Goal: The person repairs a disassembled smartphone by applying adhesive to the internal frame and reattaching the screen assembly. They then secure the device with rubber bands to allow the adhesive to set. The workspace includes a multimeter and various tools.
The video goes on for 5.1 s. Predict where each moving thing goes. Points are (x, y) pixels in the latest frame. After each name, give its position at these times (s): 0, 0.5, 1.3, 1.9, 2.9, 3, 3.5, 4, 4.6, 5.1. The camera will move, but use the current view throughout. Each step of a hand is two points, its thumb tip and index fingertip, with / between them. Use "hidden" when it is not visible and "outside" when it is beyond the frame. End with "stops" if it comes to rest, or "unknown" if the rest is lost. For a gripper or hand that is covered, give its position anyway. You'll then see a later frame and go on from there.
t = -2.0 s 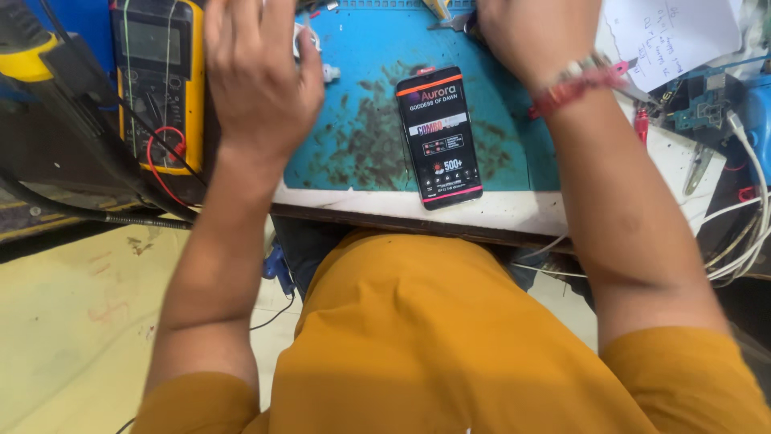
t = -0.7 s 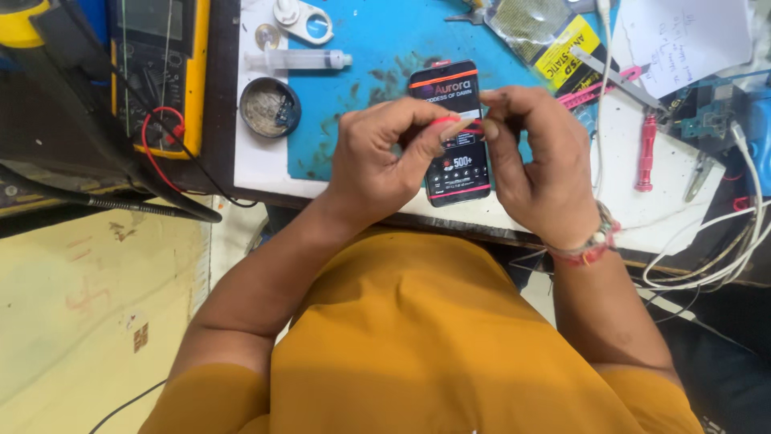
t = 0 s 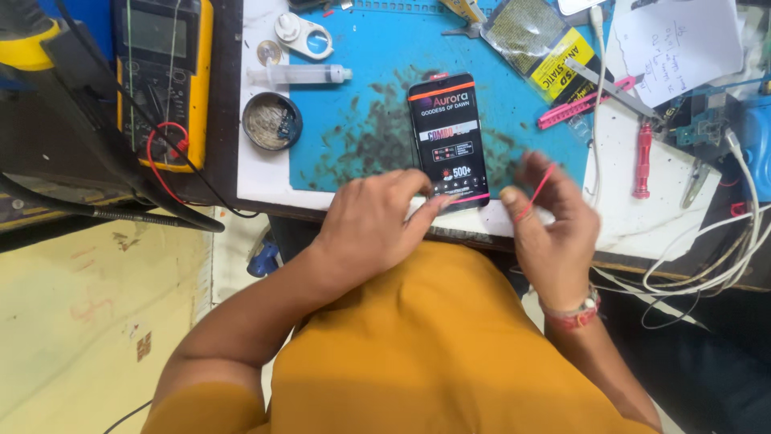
black smartphone with Aurora screen film: (448, 142) (440, 140) (473, 159) (496, 259) (474, 110) (464, 146) (446, 190) (452, 131) (404, 134) (446, 132)
pink rubber band: (541, 187) (481, 184) (476, 159) (531, 179) (479, 130) (471, 145) (462, 189) (450, 130) (394, 115) (432, 133)
left hand: (446, 208)/(427, 200) (449, 243)/(450, 202) (462, 204)/(471, 105) (455, 240)/(514, 205) (481, 176)/(455, 76) (459, 193)/(457, 102) (422, 212)/(467, 153) (460, 184)/(426, 100) (400, 136)/(409, 115) (448, 208)/(468, 187)
right hand: (503, 190)/(532, 151) (463, 180)/(465, 166) (461, 209)/(464, 195) (544, 124)/(534, 68) (496, 189)/(555, 94) (479, 199)/(547, 102) (507, 182)/(504, 169) (500, 163)/(530, 155) (696, 172)/(704, 167) (706, 163)/(704, 163)

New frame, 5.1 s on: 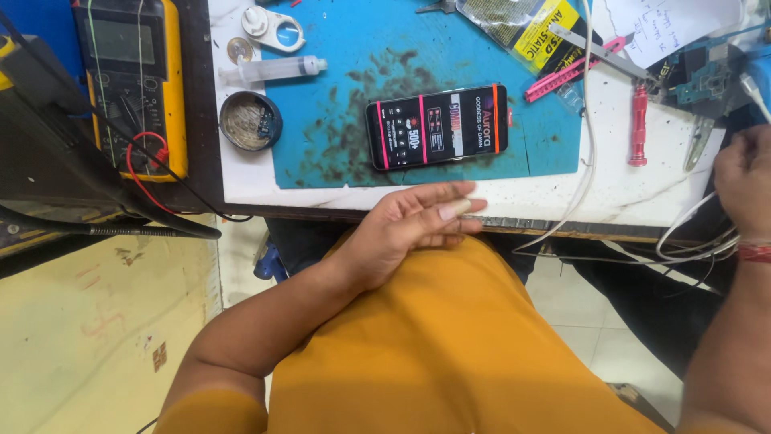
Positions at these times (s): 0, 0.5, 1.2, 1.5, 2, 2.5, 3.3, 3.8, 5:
black smartphone with Aurora screen film: (437, 127) (437, 127) (437, 127) (437, 127) (437, 127) (437, 127) (437, 127) (437, 127) (459, 179)
pink rubber band: hidden hidden hidden hidden (518, 197) (579, 171) (502, 245) (530, 235) (485, 199)
pink rubber band: hidden hidden hidden hidden hidden (598, 157) (555, 125) stops
left hand: (446, 206)/(469, 183) (443, 195)/(455, 176) (427, 185)/(441, 165) (462, 203)/(477, 180) (502, 210)/(507, 191) (481, 266)/(487, 254) (479, 255)/(491, 250) (468, 227)/(472, 223) (451, 200)/(488, 167)
right hand: (738, 147)/(736, 147) (745, 185)/(741, 185) (755, 163)/(735, 161) (705, 189)/(685, 186) (539, 192)/(519, 199) (589, 161)/(590, 157) (501, 267)/(493, 234) (602, 257)/(576, 277) (479, 211)/(489, 192)

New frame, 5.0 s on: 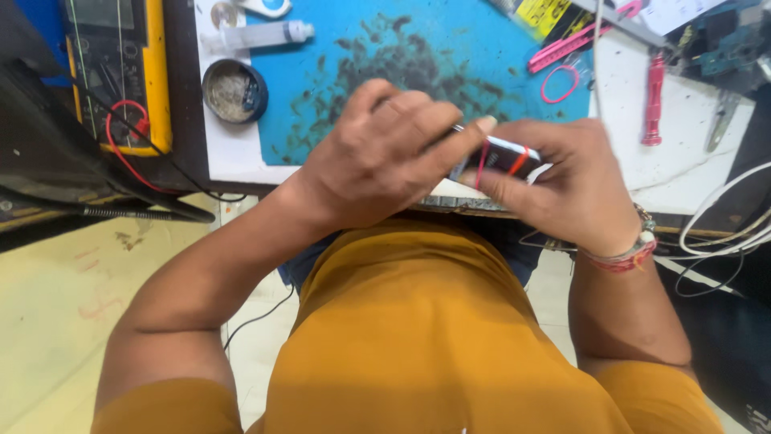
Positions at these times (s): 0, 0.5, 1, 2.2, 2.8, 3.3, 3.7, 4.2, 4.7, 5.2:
black smartphone with Aurora screen film: (455, 145) (417, 68) (455, 105) (443, 168) (446, 172) (448, 165) (455, 114) (415, 106) (420, 92) (420, 92)
pink rubber band: hidden (391, 98) (414, 137) hidden hidden (411, 183) (410, 144) (407, 129) (418, 112) (418, 112)
pink rubber band: (482, 164) (490, 111) (481, 113) (475, 184) (476, 190) (476, 163) (467, 103) (420, 68) (419, 62) (419, 62)
pink rubber band: (559, 84) (559, 84) (559, 84) (559, 84) (559, 84) (559, 84) (559, 84) (559, 84) (454, 144) (474, 190)
left hand: (445, 164)/(483, 122) (436, 134)/(413, 22) (460, 187)/(457, 68) (438, 177)/(487, 141) (435, 188)/(468, 155) (439, 208)/(456, 118) (459, 171)/(419, 72) (424, 119)/(385, 54) (433, 169)/(436, 137) (458, 193)/(463, 176)
right hand: (476, 177)/(487, 157) (495, 236)/(504, 122) (528, 180)/(527, 89) (503, 156)/(507, 146) (565, 166)/(510, 163) (580, 145)/(522, 119) (485, 148)/(510, 145) (527, 104)/(556, 86) (480, 161)/(484, 144) (488, 167)/(485, 147)

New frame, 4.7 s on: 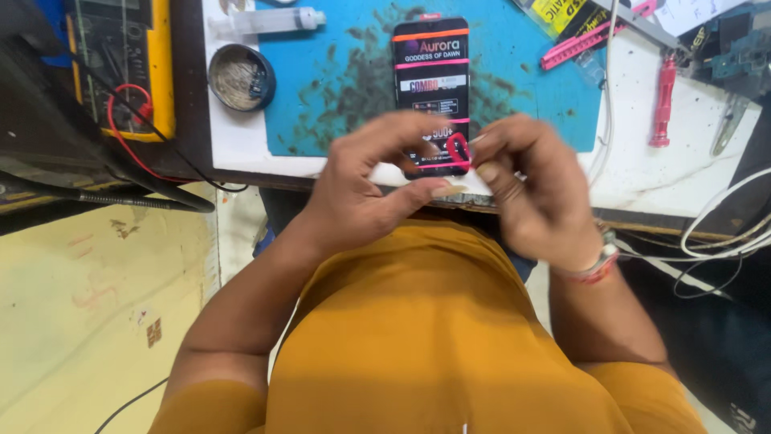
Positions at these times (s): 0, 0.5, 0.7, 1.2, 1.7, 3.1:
black smartphone with Aurora screen film: (431, 94) (431, 94) (431, 94) (431, 94) (425, 103) outside
pink rubber band: (431, 64) (431, 64) (431, 64) (431, 64) (451, 68) hidden
pink rubber band: (459, 149) (480, 199) (469, 185) (465, 187) (563, 172) (593, 104)
left hand: (436, 176)/(440, 142) (462, 200)/(467, 182) (442, 186)/(439, 178) (433, 173)/(435, 166) (467, 188)/(452, 28) (531, 40)/outside
right hand: (485, 166)/(489, 149) (493, 173)/(491, 153) (491, 180)/(477, 163) (496, 194)/(487, 176) (504, 215)/(599, 105) (671, 273)/(607, 232)

